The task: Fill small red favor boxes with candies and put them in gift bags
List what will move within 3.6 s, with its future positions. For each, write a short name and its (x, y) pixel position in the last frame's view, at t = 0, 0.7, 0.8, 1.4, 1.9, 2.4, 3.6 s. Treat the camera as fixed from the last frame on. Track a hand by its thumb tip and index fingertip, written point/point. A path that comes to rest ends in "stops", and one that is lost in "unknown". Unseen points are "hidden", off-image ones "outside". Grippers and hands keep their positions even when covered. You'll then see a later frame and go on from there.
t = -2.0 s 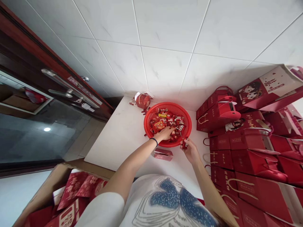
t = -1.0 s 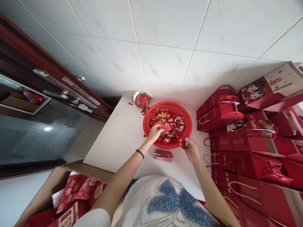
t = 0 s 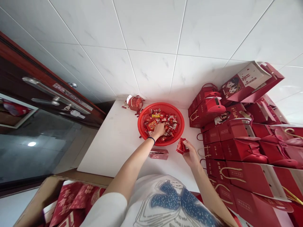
handful of red wrapped candies: (181, 146) (177, 143) (172, 145) (173, 147) (163, 151) stops
small red wrapped candy: (164, 129) (168, 141) (166, 144) (169, 148) hidden hidden hidden
left hand: (164, 129)/(166, 126) (168, 142)/(166, 141) (166, 147)/(163, 144) (157, 149)/(158, 151) (159, 154)/(159, 146) stops
right hand: (182, 141)/(182, 141) (175, 140)/(174, 138) (171, 141)/(170, 140) (173, 144)/(173, 142) (160, 152)/(159, 148) (163, 151)/(160, 147) (172, 149)/(171, 144)

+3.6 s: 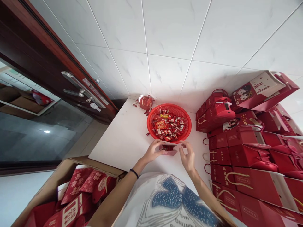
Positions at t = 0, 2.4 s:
small red paper gift bag: (169, 149) (301, 89)
left hand: (165, 152)/(166, 144) (160, 138)/(161, 138)
right hand: (179, 146)/(178, 142) outside/(302, 89)

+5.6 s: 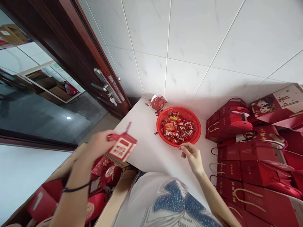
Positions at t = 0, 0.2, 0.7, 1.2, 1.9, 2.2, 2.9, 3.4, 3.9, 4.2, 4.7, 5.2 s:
red favor box with white lining: hidden (159, 149) (168, 156) (168, 159) (173, 159) (175, 158) (177, 157) stops
long red snack packet with gold lettering: hidden hidden hidden hidden hidden hidden hidden (175, 129) (188, 131) (195, 139) (194, 142) (194, 144)
right hand: (181, 146)/(181, 147) (172, 149)/(172, 147) (174, 161)/(173, 149) (177, 165)/(173, 152) (180, 163)/(181, 154) (186, 153)/(186, 149) (189, 144)/(188, 143) (189, 141)/(187, 141) (186, 132)/(187, 133) (193, 140)/(192, 139) (192, 141)/(192, 141) (191, 142)/(190, 142)

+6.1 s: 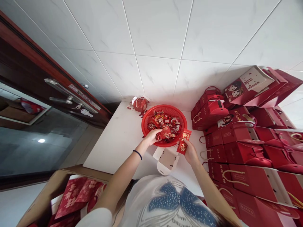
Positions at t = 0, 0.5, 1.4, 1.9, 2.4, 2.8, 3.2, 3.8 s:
long red snack packet with gold lettering: (184, 141) (187, 143) (184, 153) (183, 153) (188, 154) (188, 152) (187, 152) (173, 156)
dark red snack packet: (164, 134) (172, 151) (165, 161) (165, 161) (165, 161) (165, 161) (165, 161) hidden
small red wrapped candy: hidden hidden hidden hidden (170, 134) (169, 135) (166, 156) hidden
left hand: (164, 130)/(163, 130) (171, 147)/(172, 150) (155, 159)/(158, 154) (164, 140)/(168, 140) (170, 138)/(172, 137) (168, 140)/(170, 138) (164, 157)/(166, 154) (165, 150)/(167, 144)
right hand: (182, 138)/(180, 140) (184, 140)/(183, 141) (187, 146)/(180, 151) (185, 146)/(180, 153) (189, 147)/(185, 153) (188, 146)/(185, 151) (187, 146)/(184, 151) (173, 149)/(171, 156)

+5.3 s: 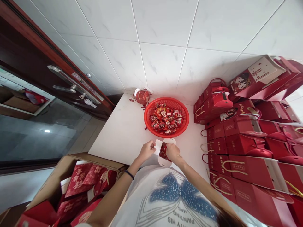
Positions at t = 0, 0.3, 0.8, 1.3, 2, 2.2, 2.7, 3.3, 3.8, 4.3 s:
red favor box with white lining: (164, 152) (163, 152) (166, 152) (166, 152) (166, 154) (167, 153) (167, 153) (167, 153) (180, 150) (199, 132)
left hand: (154, 149)/(154, 147) (153, 149)/(154, 150) (158, 153)/(162, 142) (161, 165)/(165, 159) (163, 156)/(163, 145) (165, 154)/(166, 146) (165, 150)/(166, 142) (164, 150)/(162, 145) (184, 148)/(185, 142) (189, 143)/(190, 137)
right hand: (167, 150)/(164, 150) (167, 151)/(164, 150) (176, 152)/(178, 150) (172, 155)/(169, 152) (173, 152)/(172, 153) (170, 154)/(173, 157) (174, 152)/(173, 150) (178, 148)/(178, 151) (177, 151)/(178, 143) (204, 130)/(203, 129)

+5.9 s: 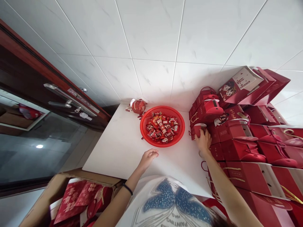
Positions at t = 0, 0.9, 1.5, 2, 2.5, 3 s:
red floral gift bags: (89, 194) hidden hidden hidden hidden (125, 141)
right hand: (196, 134)/(199, 129) (193, 139)/(195, 133) (177, 154)/(175, 154) (174, 155)/(172, 157) (171, 156)/(169, 157) (170, 159)/(168, 161)

